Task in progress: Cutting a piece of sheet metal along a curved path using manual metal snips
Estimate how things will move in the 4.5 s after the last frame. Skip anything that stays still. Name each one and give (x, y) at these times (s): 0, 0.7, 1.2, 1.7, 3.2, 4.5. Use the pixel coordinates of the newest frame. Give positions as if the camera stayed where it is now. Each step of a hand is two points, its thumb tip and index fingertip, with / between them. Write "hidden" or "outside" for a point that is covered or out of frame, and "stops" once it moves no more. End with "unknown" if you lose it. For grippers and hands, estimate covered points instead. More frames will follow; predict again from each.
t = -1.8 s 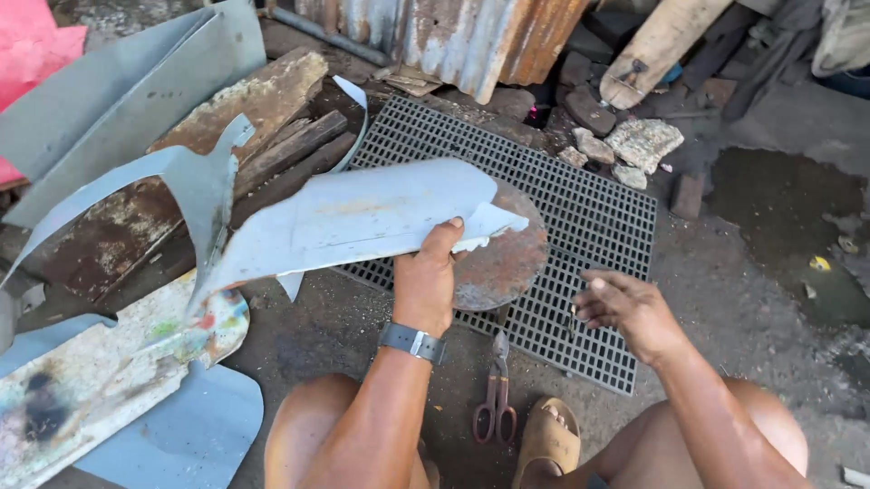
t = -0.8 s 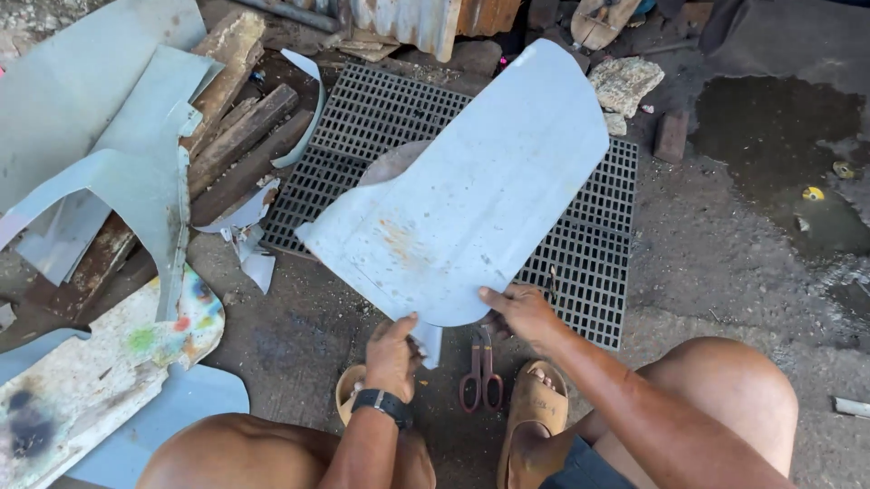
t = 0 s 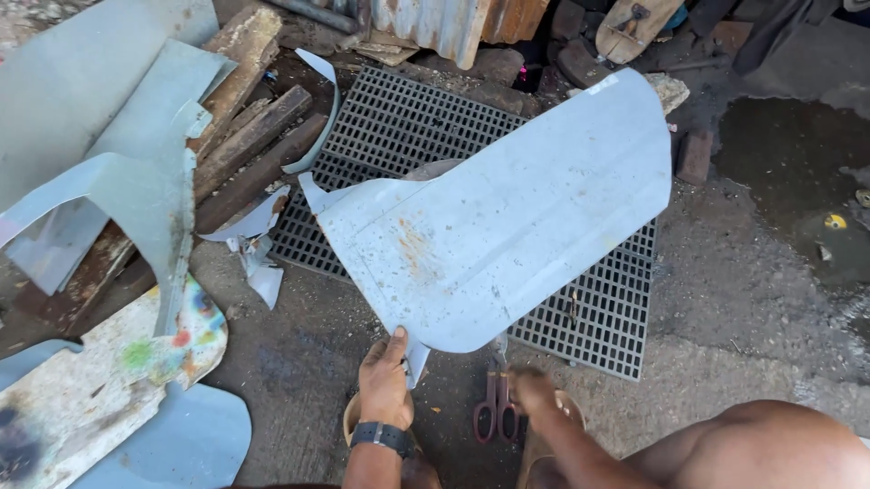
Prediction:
metal snips with maroon handles: (498, 387) (492, 394) (583, 387) (552, 417) (509, 405) (486, 384)
left hand: (400, 331)/(407, 330) (406, 312)/(413, 314) (396, 321)/(401, 323) (425, 343)/(407, 328) (425, 349)/(409, 340) (488, 388)/(488, 378)
right hand: (516, 369)/(506, 370) (484, 410)/(492, 415) (568, 405)/(564, 394) (545, 478)/(537, 414) (548, 438)/(522, 424) (503, 406)/(493, 387)

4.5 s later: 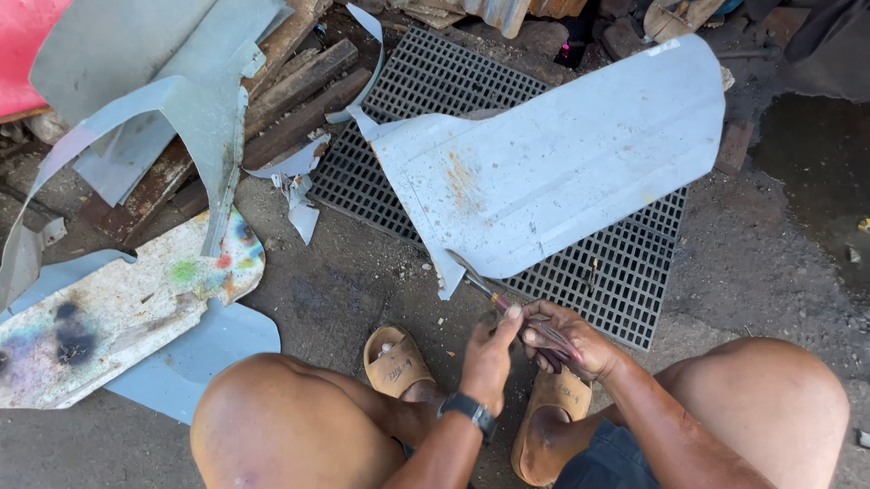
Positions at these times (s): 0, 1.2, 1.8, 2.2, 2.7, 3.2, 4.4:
metal snips with maroon handles: (513, 312) (506, 317) (514, 324) (515, 325) (509, 319) (510, 319) (503, 328)
left hand: (517, 310)/(514, 311) (525, 311)/(521, 320) (432, 269)/(443, 285) (440, 268)/(446, 284) (444, 272)/(445, 293) (528, 319)/(508, 324) (442, 316)/(460, 315)
right hand: (526, 336)/(517, 321) (534, 336)/(520, 337) (550, 338)/(529, 331) (544, 348)/(526, 328) (529, 344)/(517, 330) (530, 344)/(521, 332) (532, 348)/(525, 337)

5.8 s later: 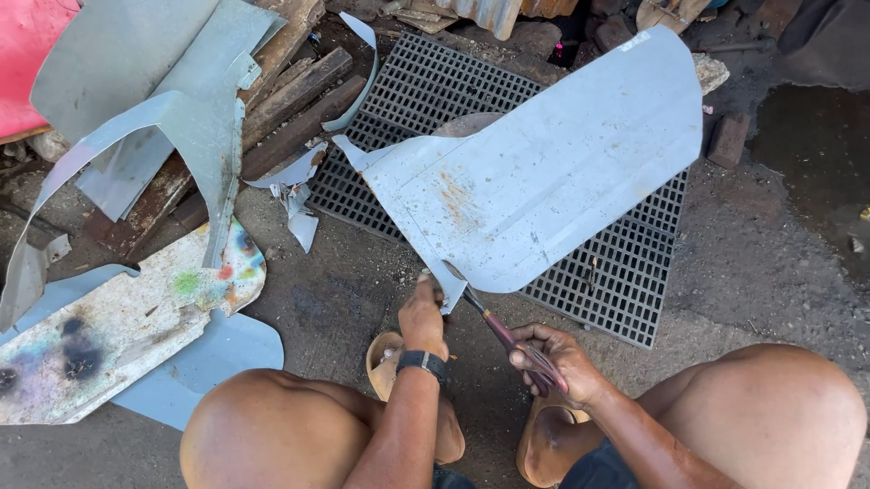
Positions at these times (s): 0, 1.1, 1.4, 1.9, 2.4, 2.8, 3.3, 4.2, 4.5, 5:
metal snips with maroon handles: (499, 330) (493, 337) (492, 336) (510, 341) (523, 330) (523, 327) (522, 334) (511, 325) stops
left hand: (422, 275)/(443, 294) (516, 338)/(517, 344) (513, 338)/(512, 343) (486, 337)/(429, 322) (488, 311)/(457, 281) (484, 298)/(462, 285) (476, 292)/(463, 281) (472, 288)/(460, 281) (473, 290)/(462, 282) (458, 290)/(445, 278)
right hand: (512, 358)/(507, 339) (517, 354)/(502, 346) (514, 354)/(498, 351) (541, 360)/(531, 354) (553, 348)/(549, 338) (551, 346)/(546, 338) (576, 341)/(541, 336) (526, 351)/(518, 334) (537, 348)/(526, 333) (544, 340)/(522, 340)

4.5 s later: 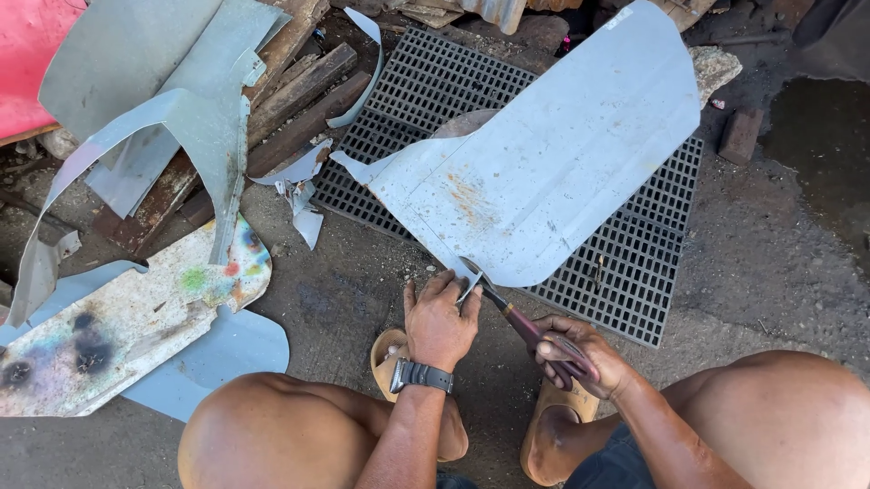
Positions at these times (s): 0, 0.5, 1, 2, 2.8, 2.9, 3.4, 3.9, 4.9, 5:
light blue sheet metal panel with rust spot: (538, 153) (537, 156) (538, 157) (534, 155) (534, 155) (534, 155) (532, 152) (530, 153) (524, 152) (519, 152)
metal snips with maroon handles: (521, 325) (516, 324) (509, 317) (498, 323) (489, 314) (485, 313) (486, 315) (491, 311) (493, 323) (496, 326)
left hand: (477, 290)/(466, 282) (462, 289)/(449, 277) (460, 290)/(451, 277) (526, 314)/(508, 327) (508, 308)/(498, 317) (503, 307)/(494, 317) (452, 281)/(440, 267) (450, 283)/(442, 268) (450, 284)/(447, 271) (453, 287)/(449, 276)
right hand: (541, 349)/(530, 333) (548, 342)/(527, 340) (528, 336)/(517, 318) (513, 348)/(506, 340) (512, 335)/(503, 351) (508, 334)/(500, 352) (515, 329)/(495, 335) (525, 341)/(507, 315) (541, 328)/(504, 332) (537, 359)/(510, 333)

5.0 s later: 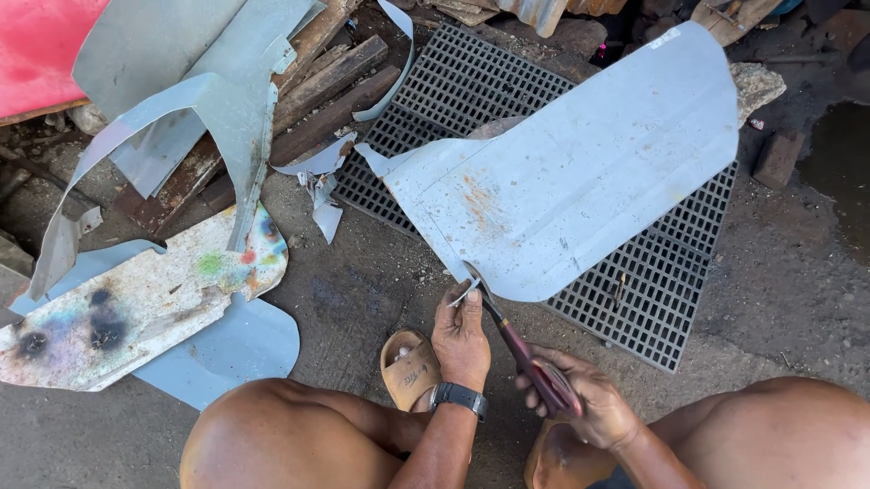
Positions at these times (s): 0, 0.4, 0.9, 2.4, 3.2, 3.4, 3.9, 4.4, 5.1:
light blue sheet metal panel with rust spot: (561, 168) (559, 169) (559, 172) (591, 177) (591, 177) (611, 190) (608, 204) (598, 207) (589, 194)
metal snips with maroon handles: (515, 341) (516, 339) (516, 332) (500, 327) (513, 346) stops
left hand: (475, 298)/(470, 285) (474, 300)/(470, 289) (463, 299)/(462, 289) (523, 324)/(515, 334) (439, 311)/(458, 301) (444, 293)/(459, 294) (495, 350)/(474, 304) (483, 341)/(466, 307) (483, 315)/(474, 298)
right hand: (556, 380)/(529, 349) (532, 366)/(524, 350) (564, 346)/(524, 341) (519, 357)/(522, 340) (540, 390)/(532, 370) (530, 387)/(525, 366) (533, 382)/(528, 366) (535, 383)/(526, 363) (554, 394)/(526, 361)

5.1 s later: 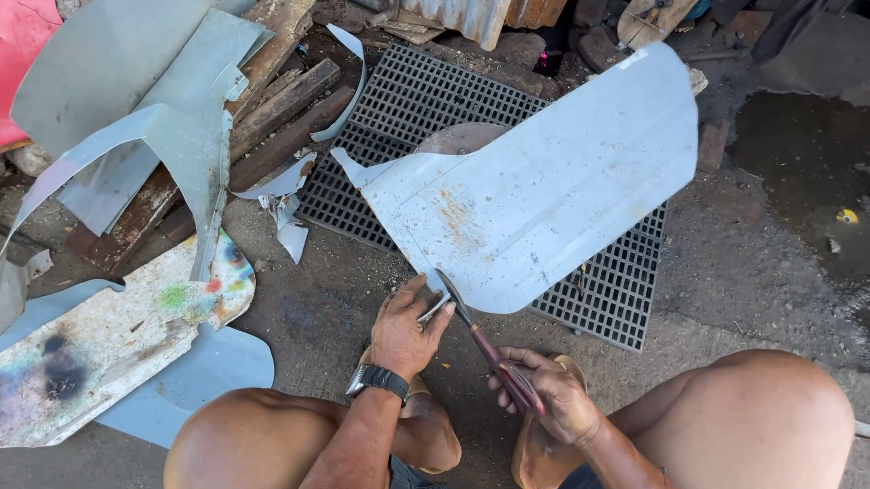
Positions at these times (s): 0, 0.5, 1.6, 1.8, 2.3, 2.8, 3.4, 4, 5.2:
left hand: (451, 311)/(441, 297) (446, 304)/(436, 291) (497, 326)/(497, 335) (496, 330)/(494, 334) (473, 316)/(424, 323) (449, 313)/(422, 288) (425, 301)/(421, 287) (425, 303)/(434, 290) (495, 334)/(480, 344)
right hand: (525, 380)/(498, 353) (497, 359)/(494, 340) (506, 351)/(502, 372) (495, 354)/(478, 348) (498, 352)/(489, 338) (498, 375)/(491, 362) (492, 372)/(485, 360) (494, 378)/(487, 353) (495, 366)/(485, 356)

